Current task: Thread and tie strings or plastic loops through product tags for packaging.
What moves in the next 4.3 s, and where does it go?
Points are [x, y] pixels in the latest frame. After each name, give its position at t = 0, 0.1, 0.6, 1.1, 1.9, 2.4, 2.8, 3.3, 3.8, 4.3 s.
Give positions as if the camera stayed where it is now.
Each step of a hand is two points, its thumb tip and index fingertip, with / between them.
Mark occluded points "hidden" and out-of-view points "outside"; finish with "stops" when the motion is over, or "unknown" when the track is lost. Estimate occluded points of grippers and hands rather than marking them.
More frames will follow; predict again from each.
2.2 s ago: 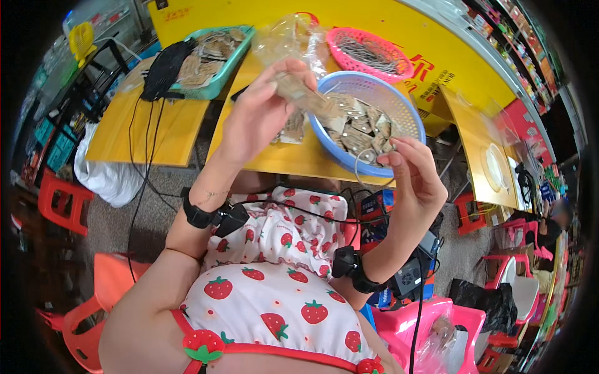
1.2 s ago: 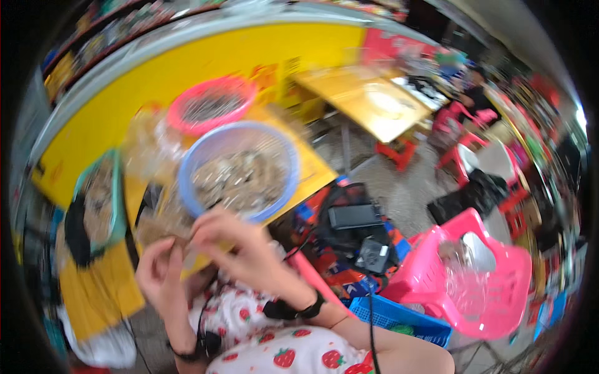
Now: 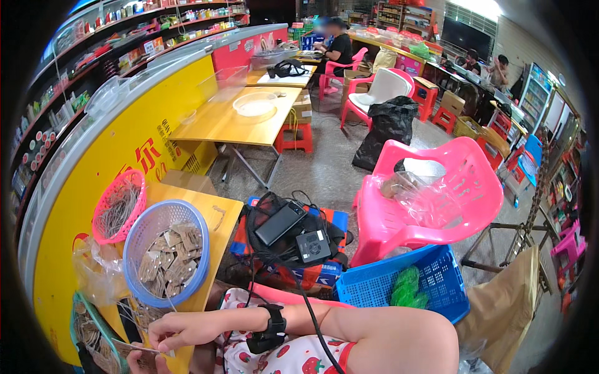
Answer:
brown printed product tags: [139, 352] [141, 357] [142, 344] [146, 347] [141, 348] [146, 345] [145, 343] [121, 363] [132, 370] outside
gray string: [171, 305] [168, 311] [172, 336] [171, 334] [174, 337] [157, 325] [158, 332] [150, 294] [172, 369] [154, 354]
left hand: [155, 343]/[134, 336] [159, 355]/[138, 347] [173, 346]/[144, 340] [173, 347]/[142, 337] [160, 340]/[137, 337] [165, 334]/[142, 334] [161, 335]/[139, 332] [131, 351]/[112, 352] [143, 357]/[123, 358] [124, 361]/[112, 364]
right hand: [162, 352]/[165, 349] [162, 358]/[166, 355] [168, 333]/[166, 335] [167, 333]/[166, 334] [165, 331]/[157, 326] [163, 323]/[156, 322] [161, 324]/[155, 324] [199, 229]/[187, 226] [184, 355]/[161, 335] [171, 342]/[181, 352]

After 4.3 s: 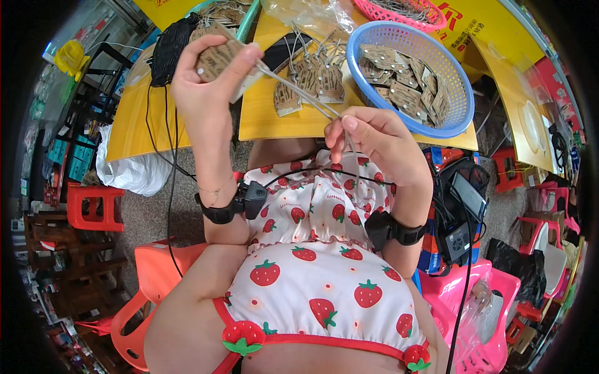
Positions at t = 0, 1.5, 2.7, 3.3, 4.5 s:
brown printed product tags: [223, 62] [155, 73] [309, 80] [315, 82] [268, 53]
gray string: [304, 95] [278, 87] [345, 149] [347, 154] [357, 86]
left hand: [260, 53]/[232, 38] [175, 58]/[152, 55] [352, 117]/[309, 50] [358, 126]/[317, 53] [302, 80]/[264, 24]
right hand: [348, 119]/[333, 135] [373, 120]/[365, 138] [357, 120]/[353, 103] [365, 114]/[362, 106] [448, 126]/[447, 119]

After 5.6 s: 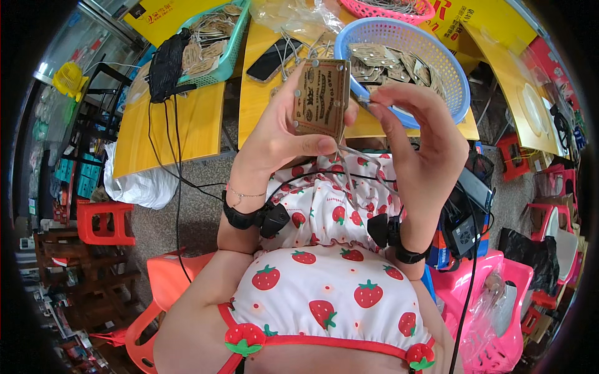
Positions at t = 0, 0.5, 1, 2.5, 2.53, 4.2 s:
brown printed product tags: [322, 98] [335, 114] [345, 119] [343, 146] [343, 144] [321, 93]
gray string: [360, 178] [376, 179] [389, 179] [436, 138] [436, 136] [359, 146]
left hand: [340, 149]/[336, 72] [342, 166]/[350, 80] [341, 169]/[362, 90] [334, 180]/[346, 125] [335, 180]/[347, 124] [351, 124]/[320, 55]
right hand: [380, 107]/[390, 93] [374, 125]/[386, 103] [377, 127]/[397, 121] [538, 144]/[532, 129] [537, 143]/[531, 128] [363, 112]/[366, 98]

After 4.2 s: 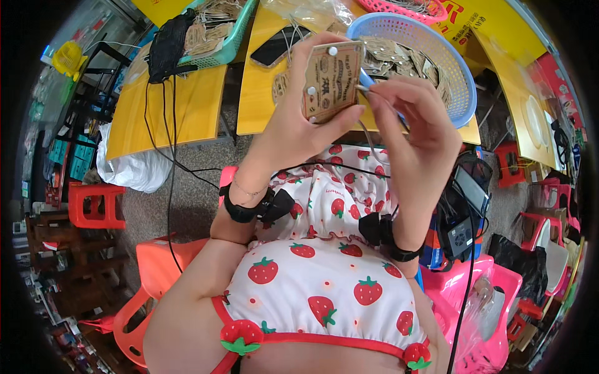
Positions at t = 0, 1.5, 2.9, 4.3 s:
brown printed product tags: [333, 80] [353, 96] [343, 101] [347, 92]
gray string: [369, 138] hidden [399, 105] [372, 99]
left hand: [361, 115]/[336, 42] [376, 130]/[358, 56] [336, 136]/[343, 79] [345, 130]/[356, 60]
right hand: [375, 103]/[381, 90] [370, 108]/[412, 92] [470, 103]/[480, 111] [370, 109]/[372, 102]

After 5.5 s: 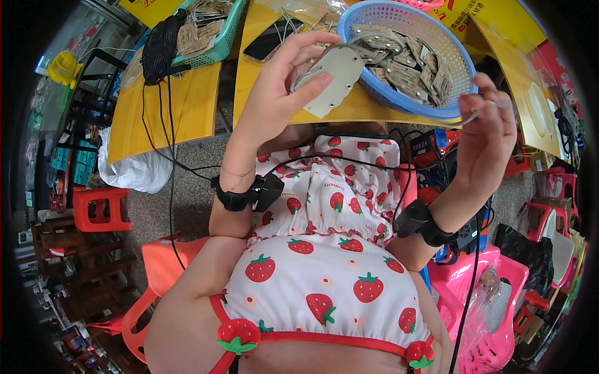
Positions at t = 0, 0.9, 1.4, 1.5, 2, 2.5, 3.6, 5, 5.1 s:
brown printed product tags: [331, 80] [342, 90] [344, 89] [344, 90] [345, 93] [345, 90] [352, 84] [345, 82] [343, 82]
gray string: [412, 110] [370, 64] [364, 71] [364, 71] [364, 77] [365, 70] [358, 86] [352, 77] [352, 77]
left hand: [333, 79]/[332, 40] [344, 96]/[350, 55] [348, 102]/[357, 57] [349, 101]/[356, 57] [351, 105]/[362, 62] [350, 99]/[351, 65] [342, 97]/[358, 67] [330, 86]/[352, 69] [335, 91]/[350, 71]
right hand: [487, 106]/[482, 99] [385, 70]/[393, 66] [376, 77]/[388, 75] [375, 78]/[387, 78] [377, 85]/[387, 82] [374, 81]/[384, 76] [380, 81]/[380, 76] [372, 73]/[370, 71] [377, 72]/[371, 68]

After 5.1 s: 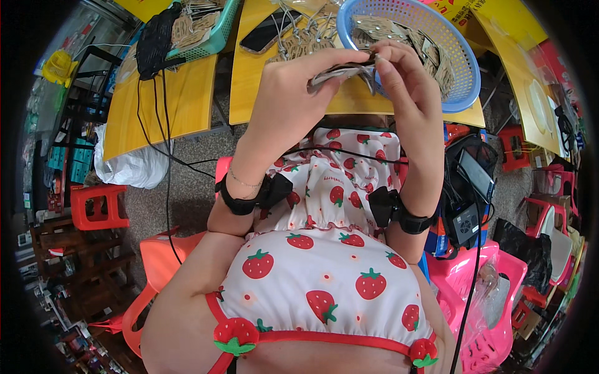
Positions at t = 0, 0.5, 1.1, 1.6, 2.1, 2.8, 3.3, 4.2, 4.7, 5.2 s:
brown printed product tags: [346, 73] [329, 75] [344, 61] [338, 78] [331, 71] [348, 104] [296, 63] [350, 88] [345, 85] [356, 88]
gray string: [356, 67] [419, 80] [384, 103] [386, 111] [408, 73] [407, 83] [396, 53] [372, 60] [372, 56] [374, 71]
left hand: [337, 83]/[353, 61] [320, 83]/[342, 57] [321, 76]/[328, 64] [327, 90]/[348, 59] [326, 80]/[333, 41] [354, 108]/[361, 76] [300, 50]/[287, 26] [351, 80]/[349, 54] [355, 85]/[357, 67] [358, 89]/[344, 53]
right hand: [382, 63]/[375, 59] [507, 96]/[502, 81] [387, 82]/[390, 61] [396, 95]/[395, 82] [463, 77]/[463, 65] [467, 89]/[461, 75] [503, 104]/[500, 96] [377, 71]/[390, 58] [378, 77]/[401, 53] [378, 82]/[382, 50]

